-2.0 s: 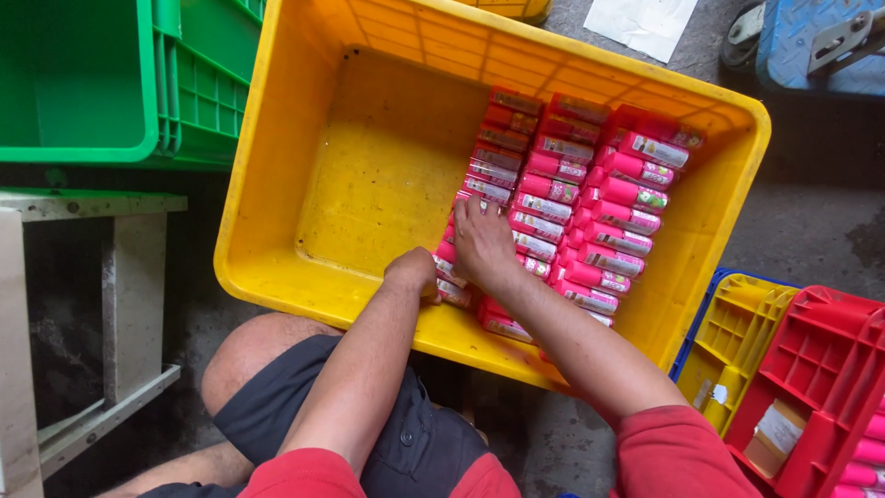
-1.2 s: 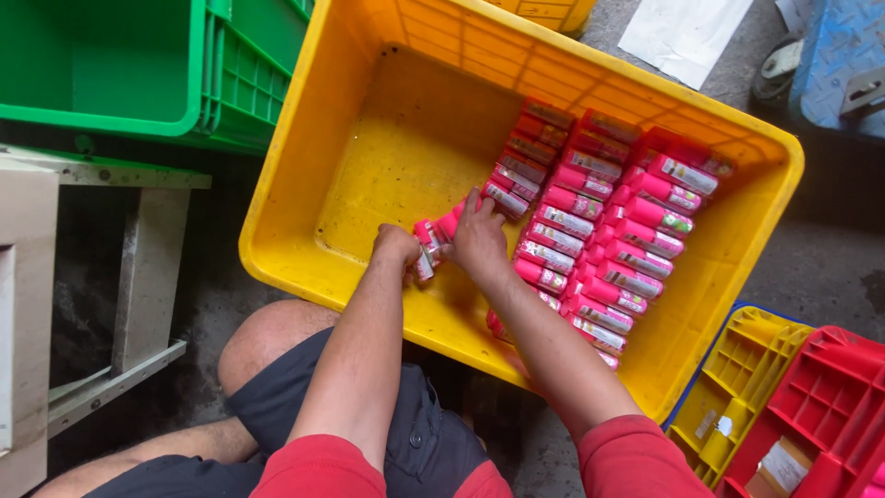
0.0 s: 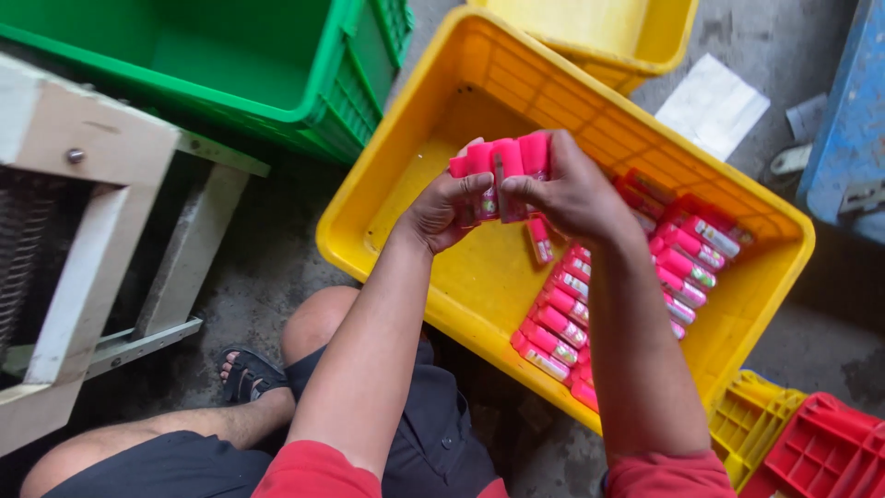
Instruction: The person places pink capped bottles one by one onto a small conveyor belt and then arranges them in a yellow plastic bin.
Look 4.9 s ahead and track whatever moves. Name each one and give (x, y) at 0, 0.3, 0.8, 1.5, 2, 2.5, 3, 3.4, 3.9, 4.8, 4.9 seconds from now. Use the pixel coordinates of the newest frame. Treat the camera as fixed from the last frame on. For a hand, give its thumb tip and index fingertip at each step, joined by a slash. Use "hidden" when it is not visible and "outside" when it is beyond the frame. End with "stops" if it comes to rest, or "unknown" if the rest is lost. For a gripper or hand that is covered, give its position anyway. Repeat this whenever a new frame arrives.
bunch of pink capped bottles: (499, 174) (326, 196) (19, 336) (29, 365) outside outside outside outside outside outside (4, 364)
left hand: (500, 176)/(494, 136) (298, 218)/(330, 167) outside/(7, 314) outside/(42, 328) outside/(14, 331) outside outside outside outside/(2, 332) outside/(0, 339) outside/(1, 308)
right hand: (486, 184)/(512, 165) (318, 216)/(359, 124) (35, 375)/outside outside outside outside outside outside outside outside outside

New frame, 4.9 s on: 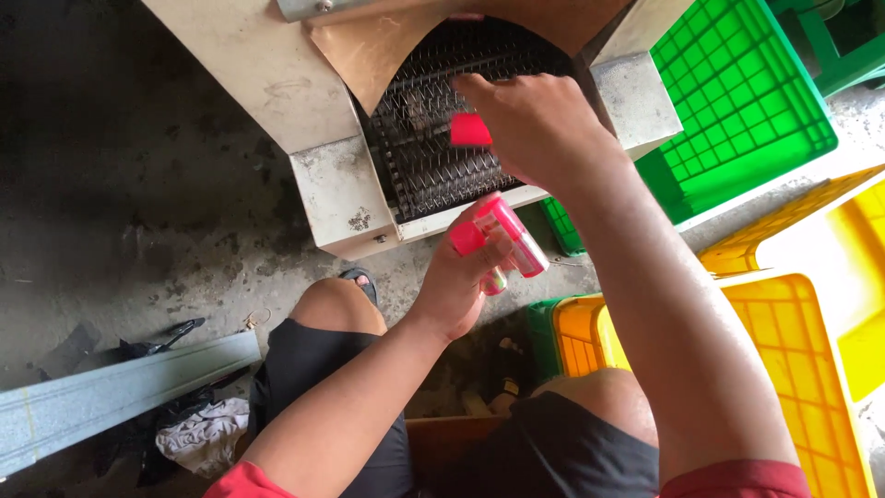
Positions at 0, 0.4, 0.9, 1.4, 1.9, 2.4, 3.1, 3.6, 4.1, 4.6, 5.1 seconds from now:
bunch of pink capped bottles: hidden hidden hidden hidden hidden hidden (754, 449) (711, 431) (696, 423) (751, 423) (814, 374)
pink capped bottle: (473, 130) (478, 97) (478, 97) hidden hidden hidden hidden hidden hidden hidden hidden
pink capped bottle: (513, 235) (507, 228) (495, 131) (483, 90) (483, 90) hidden hidden hidden hidden hidden hidden
pink capped bottle: (478, 256) (473, 256) (490, 249) (498, 244) (503, 221) (485, 122) hidden hidden hidden hidden hidden
left hand: (501, 234)/(500, 198) (500, 234)/(489, 204) (488, 237)/(481, 217) (499, 244)/(474, 202) (501, 235)/(473, 211) (533, 251)/(508, 224) (744, 451)/(721, 412) (683, 443)/(673, 444) (687, 416)/(680, 414) (744, 412)/(731, 389) (805, 360)/(814, 333)
right hand: (520, 125)/(469, 86) (508, 249)/(501, 191) (510, 156)/(503, 122) (510, 267)/(509, 203) (510, 256)/(508, 206) (530, 138)/(505, 102) (785, 488)/(792, 470) (734, 424)/(744, 420) (707, 426)/(696, 414) (753, 429)/(752, 416) (791, 386)/(818, 340)

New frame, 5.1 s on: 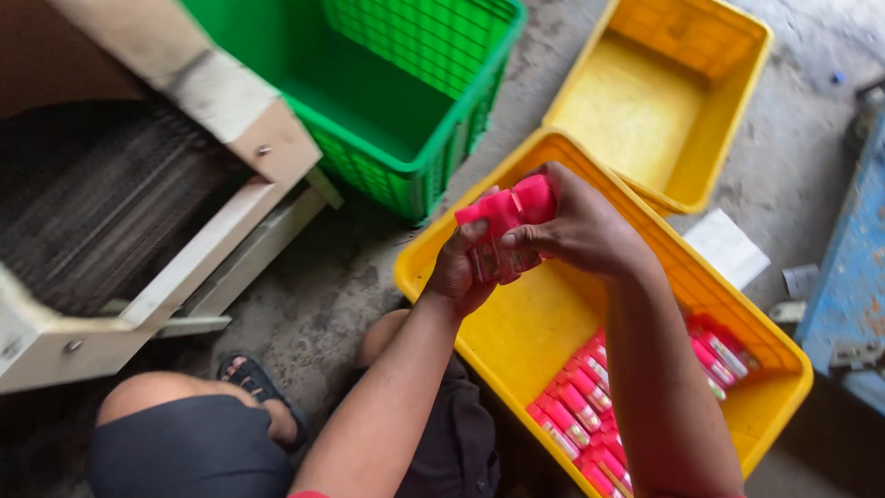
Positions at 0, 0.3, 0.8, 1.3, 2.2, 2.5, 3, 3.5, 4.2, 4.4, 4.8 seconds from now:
bunch of pink capped bottles: (506, 225) (350, 273) (172, 340) (142, 328) (148, 318) (183, 311) (174, 318) (155, 319) (171, 315) (153, 321) (179, 310)
pink capped bottle: hidden hidden (102, 217) (44, 202) outside hidden hidden hidden hidden hidden hidden
pink capped bottle: hidden hidden (102, 200) (30, 182) (51, 207) (18, 181) (18, 181) hidden hidden hidden hidden
pink capped bottle: hidden hidden hidden hidden hidden (145, 298) (57, 210) (1, 191) (1, 191) hidden hidden
pink capped bottle: hidden hidden hidden hidden hidden hidden hidden hidden (177, 308) (156, 313) (163, 304)
pink capped bottle: hidden hidden hidden hidden hidden hidden hidden hidden (142, 331) (120, 336) (149, 323)
left hand: (481, 221)/(498, 191) (319, 282)/(336, 226) (138, 340)/(206, 290) (110, 330)/(173, 284) (121, 315)/(172, 275) (170, 311)/(182, 285) (170, 310)/(178, 281) (146, 312)/(151, 282) (167, 306)/(172, 272) (151, 312)/(151, 277) (184, 300)/(171, 282)
right hand: (491, 247)/(512, 193) (352, 287)/(346, 211) (135, 226)/(88, 176) (87, 189)/(20, 165) (101, 223)/(50, 189) (166, 334)/(142, 257) (140, 213)/(99, 187) (131, 292)/(103, 265) (120, 228)/(55, 200) (93, 202)/(20, 196) (183, 343)/(144, 277)

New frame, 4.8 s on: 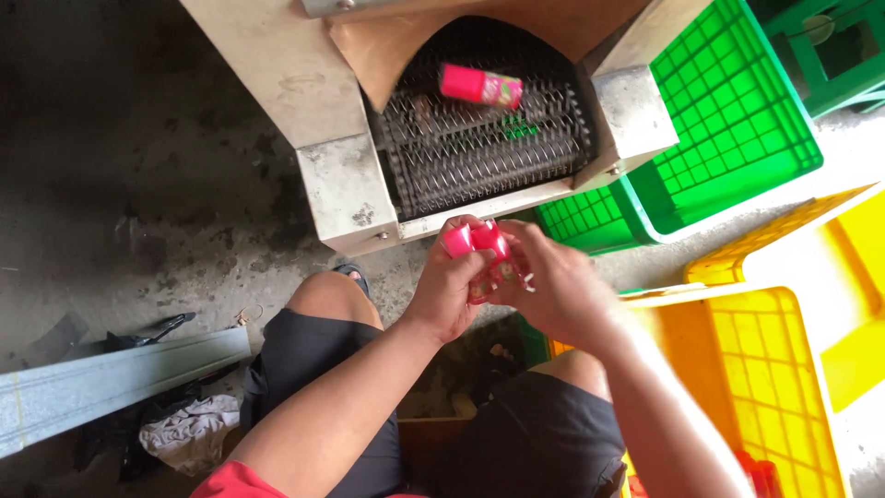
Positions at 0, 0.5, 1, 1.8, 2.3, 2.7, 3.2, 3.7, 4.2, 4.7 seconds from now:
pink capped bottle: (496, 253) (498, 131) (485, 85) hidden hidden hidden hidden hidden hidden hidden
pink capped bottle: (466, 257) (486, 264) (496, 254) (489, 133) (532, 94) hidden hidden hidden hidden hidden
left hand: (491, 252)/(478, 225) (492, 246)/(484, 226) (495, 248)/(493, 219) (502, 242)/(496, 226) (568, 302)/(577, 276) (735, 493)/(735, 460) outside outside outside outside
right hand: (492, 296)/(501, 224) (528, 155)/(515, 123) (512, 277)/(506, 214) (528, 138)/(488, 102) (740, 383)/(737, 356) outside outside outside stops

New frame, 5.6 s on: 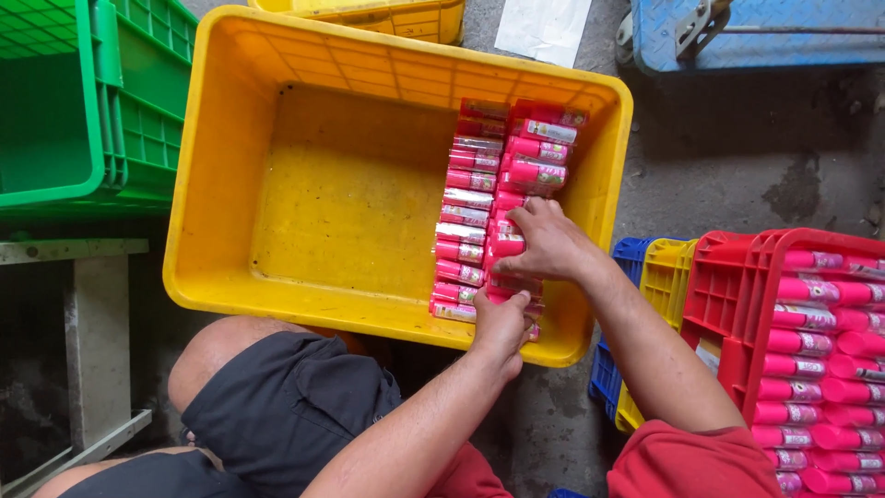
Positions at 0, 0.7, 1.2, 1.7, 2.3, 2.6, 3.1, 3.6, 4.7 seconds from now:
bunch of pink capped bottles: (512, 268) (516, 261) (519, 263) (513, 263) (487, 244) (407, 241) (67, 350) outside outside
left hand: (533, 287)/(497, 279) (536, 290)/(498, 278) (540, 297)/(496, 277) (510, 277)/(468, 264) (501, 270)/(466, 221) (402, 258)/(386, 210) (89, 375)/(105, 308) outside outside
right hand: (491, 273)/(507, 221) (518, 280)/(518, 236) (524, 286)/(515, 240) (521, 284)/(510, 243) (481, 260)/(495, 222) (399, 278)/(424, 203) (91, 422)/(60, 318) outside outside

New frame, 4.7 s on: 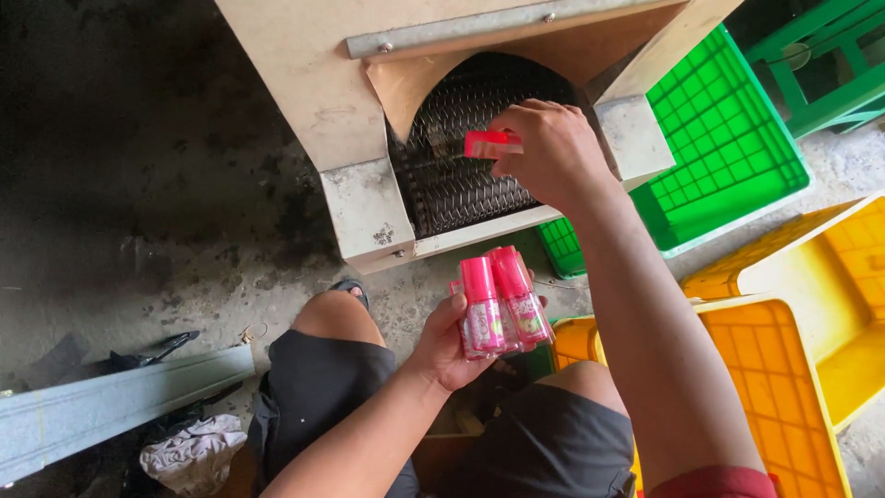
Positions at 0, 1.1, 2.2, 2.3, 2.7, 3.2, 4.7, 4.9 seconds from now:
bunch of pink capped bottles: (501, 302) (494, 292) (494, 286) (493, 286) (486, 286) (489, 291) (477, 285) (484, 286)
pink capped bottle: (494, 144) (479, 54) hidden hidden hidden hidden hidden hidden
pink capped bottle: hidden (506, 144) (481, 76) (481, 76) hidden hidden hidden hidden
pink capped bottle: hidden hidden (525, 207) (518, 170) (492, 142) (490, 93) hidden hidden
pink capped bottle: hidden hidden hidden hidden hidden (528, 269) (488, 76) (488, 76)
pink capped bottle: hidden hidden hidden hidden hidden hidden (521, 200) (495, 154)
left hand: (457, 291)/(505, 265) (468, 281)/(509, 258) (492, 274)/(496, 250) (489, 273)/(495, 248) (482, 272)/(496, 251) (484, 282)/(492, 259) (489, 272)/(490, 246) (495, 271)/(494, 250)
right hand: (497, 168)/(493, 133) (521, 165)/(496, 132) (511, 243)/(490, 184) (519, 195)/(496, 135) (516, 163)/(504, 132) (507, 292)/(502, 231) (528, 239)/(506, 176) (530, 165)/(505, 130)

